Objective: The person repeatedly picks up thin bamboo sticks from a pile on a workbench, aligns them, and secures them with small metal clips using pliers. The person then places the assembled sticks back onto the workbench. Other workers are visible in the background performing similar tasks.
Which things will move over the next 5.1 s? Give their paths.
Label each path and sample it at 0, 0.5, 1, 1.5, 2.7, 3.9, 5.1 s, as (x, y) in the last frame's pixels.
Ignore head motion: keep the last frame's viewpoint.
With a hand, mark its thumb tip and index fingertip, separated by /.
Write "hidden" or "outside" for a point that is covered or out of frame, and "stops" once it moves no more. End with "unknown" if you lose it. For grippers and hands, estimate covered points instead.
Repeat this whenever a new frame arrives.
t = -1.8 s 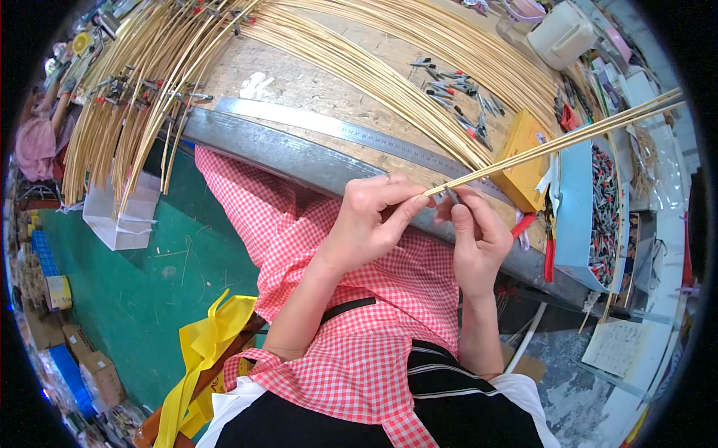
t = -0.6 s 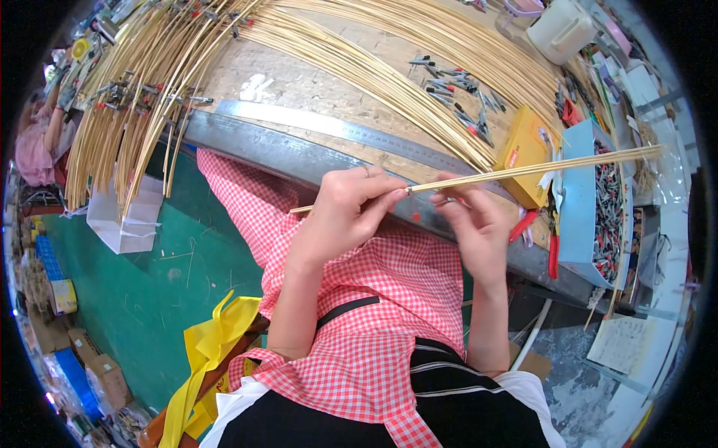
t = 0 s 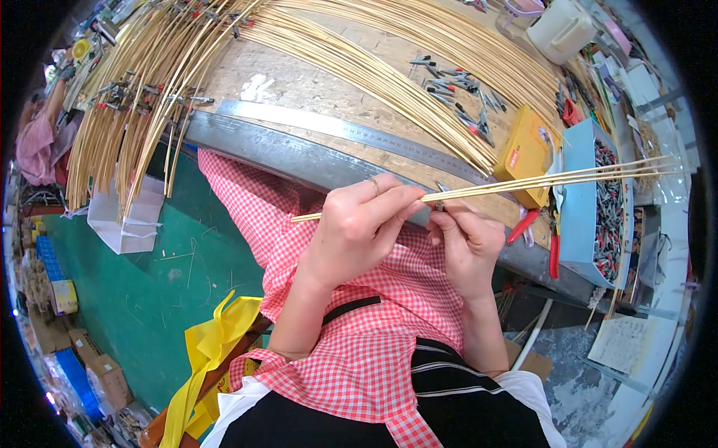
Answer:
bunch of thin bamboo sticks: (482, 189) (482, 194) (482, 195) (470, 213) (446, 239) (430, 196) (424, 205)
metal clip with red tips: (439, 207) (442, 209) (412, 215) hidden (261, 243) (254, 243) (243, 232)
metal clip with red tips: (443, 188) (443, 188) (443, 188) (443, 188) (443, 188) (427, 211) (416, 223)
left hand: (412, 203)/(419, 190) (414, 205)/(420, 194) (386, 204)/(391, 197) (385, 210)/(398, 183) (413, 245)/(418, 233) (402, 202)/(402, 194) (395, 211)/(396, 201)
right hand: (433, 214)/(432, 210) (435, 217)/(437, 214) (541, 202)/(540, 167) (424, 219)/(420, 207) (447, 248)/(450, 231) (431, 223)/(423, 200) (464, 214)/(456, 185)

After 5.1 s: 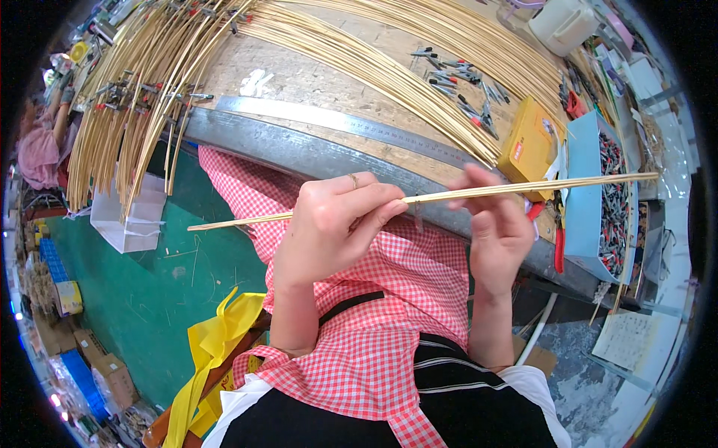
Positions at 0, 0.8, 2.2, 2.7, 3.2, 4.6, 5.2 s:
bunch of thin bamboo sticks: (426, 198) (442, 203) (412, 204) (403, 196) (401, 193) (413, 214) (424, 183)
metal clip with red tips: (242, 228) (260, 254) (221, 244) (220, 245) (217, 244) (226, 237) (263, 201)
metal clip with red tips: (418, 216) hidden hidden hidden hidden hidden (494, 212)
small grey metal clip: hidden hidden hidden (499, 127) hidden (447, 225) (597, 218)
left hand: (397, 205)/(398, 194) (407, 216)/(404, 205) (403, 210)/(405, 199) (393, 201)/(393, 192) (397, 197)/(396, 188) (416, 221)/(423, 209) (208, 164)/(211, 134)
right hand: (468, 206)/(459, 177) (439, 219)/(435, 205) (490, 127)/(492, 117) (492, 128)/(494, 118) (463, 184)/(461, 169) (476, 213)/(466, 192) (614, 210)/(606, 202)

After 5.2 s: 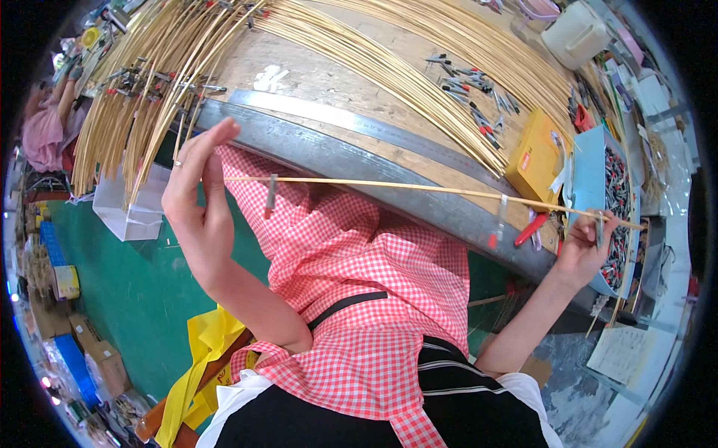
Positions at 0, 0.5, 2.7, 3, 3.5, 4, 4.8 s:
bunch of thin bamboo sticks: (432, 188) (357, 150) hidden hidden hidden hidden hidden
metal clip with red tips: (270, 196) (293, 178) hidden hidden hidden hidden hidden
left hand: (222, 155)/(227, 125) (245, 158)/(239, 146) (89, 377)/(62, 346) (184, 143)/(182, 117) (277, 136)/(291, 125) (289, 136)/(304, 127) (315, 143)/(328, 139)
right hand: (616, 225)/(609, 216) (616, 225)/(610, 209) (546, 87)/(547, 86) (570, 134)/(568, 132) (430, 232)/(425, 231) (448, 220)/(444, 206) (421, 232)/(415, 215)

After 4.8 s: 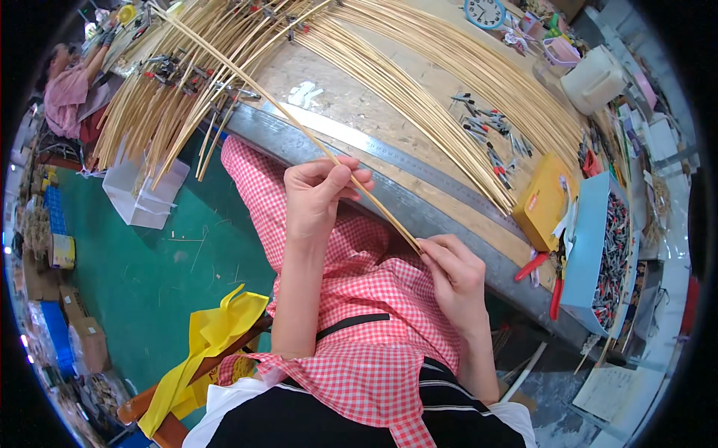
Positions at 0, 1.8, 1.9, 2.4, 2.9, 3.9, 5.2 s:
bunch of thin bamboo sticks: (309, 134) (350, 148) (353, 146) (359, 158) (349, 156) (447, 234) (560, 179)
left hand: (343, 166)/(354, 163) (382, 182)/(389, 183) (385, 182)/(392, 183) (386, 184)/(392, 186) (377, 181)/(385, 180) (407, 205)/(413, 192) (474, 219)/(483, 207)
right hand: (429, 260)/(425, 243) (504, 261)/(505, 265) (515, 262)/(517, 267) (580, 277)/(577, 279) (458, 268)/(461, 268) (450, 259)/(453, 252) (494, 207)/(497, 199)

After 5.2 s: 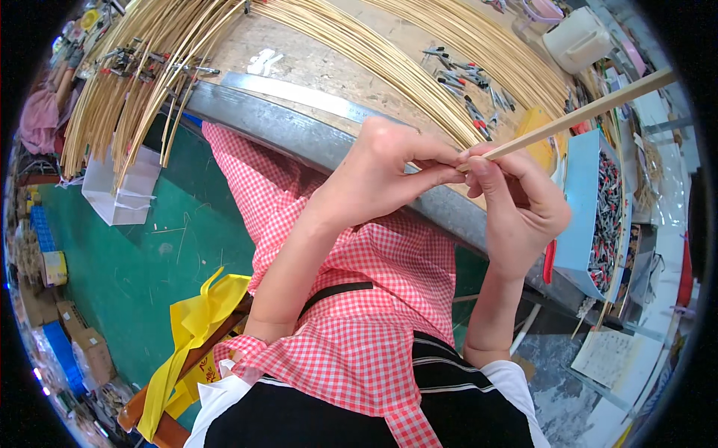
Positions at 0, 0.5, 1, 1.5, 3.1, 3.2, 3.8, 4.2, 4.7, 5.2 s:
bunch of thin bamboo sticks: (550, 129) (506, 120) (472, 82) (482, 90) (512, 114) (513, 114) (526, 137) (523, 150) (489, 176) (448, 199)
metal clip with dark tips: hidden hidden hidden hidden (469, 164) (471, 161) (468, 169) (462, 179) (360, 203) (283, 225)
left hand: (454, 175)/(463, 161) (418, 157)/(424, 145) (387, 145)/(393, 144) (398, 154)/(404, 153) (414, 168)/(420, 165) (414, 168)/(420, 165) (418, 177)/(424, 173) (414, 180)/(418, 179) (363, 162)/(374, 132) (409, 207)/(412, 192)
right hand: (475, 159)/(479, 151) (456, 135)/(458, 140) (491, 126)/(492, 118) (500, 134)/(496, 130) (462, 172)/(461, 148) (462, 172)/(460, 150) (463, 174)/(457, 167) (498, 160)/(494, 139) (464, 175)/(458, 166) (396, 207)/(392, 197)

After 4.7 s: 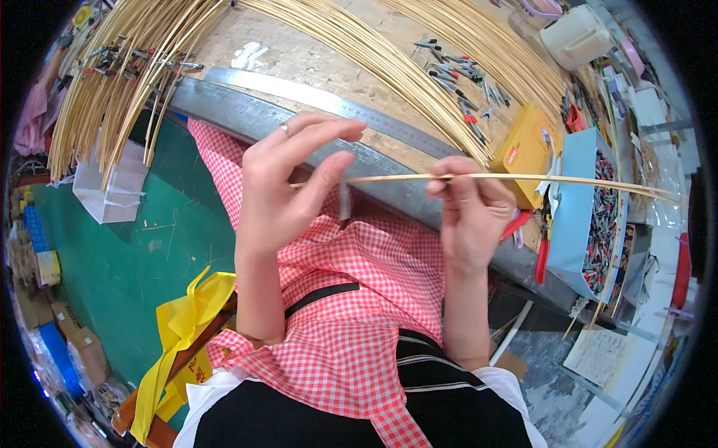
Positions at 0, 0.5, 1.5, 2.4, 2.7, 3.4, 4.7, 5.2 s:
bunch of thin bamboo sticks: (482, 176) (438, 200) (406, 189) (405, 159) (404, 160) (409, 166) (409, 200) (410, 201)
metal clip with dark tips: (344, 204) (263, 227) (238, 212) (235, 212) (237, 212) (241, 214) (212, 232) (231, 234)
metal clip with dark tips: hidden hidden hidden (449, 166) (420, 175) (417, 182) hidden hidden
left hand: (346, 160)/(358, 129) (396, 209)/(398, 193) (395, 194)/(394, 187) (378, 167)/(377, 160) (380, 169)/(381, 160) (383, 175)/(383, 167) (390, 207)/(393, 194) (392, 212)/(393, 196)
right hand: (456, 175)/(449, 164) (383, 207)/(378, 197) (475, 154)/(472, 144) (448, 178)/(442, 152) (419, 186)/(412, 163) (424, 199)/(414, 173) (503, 193)/(493, 181) (488, 194)/(476, 185)

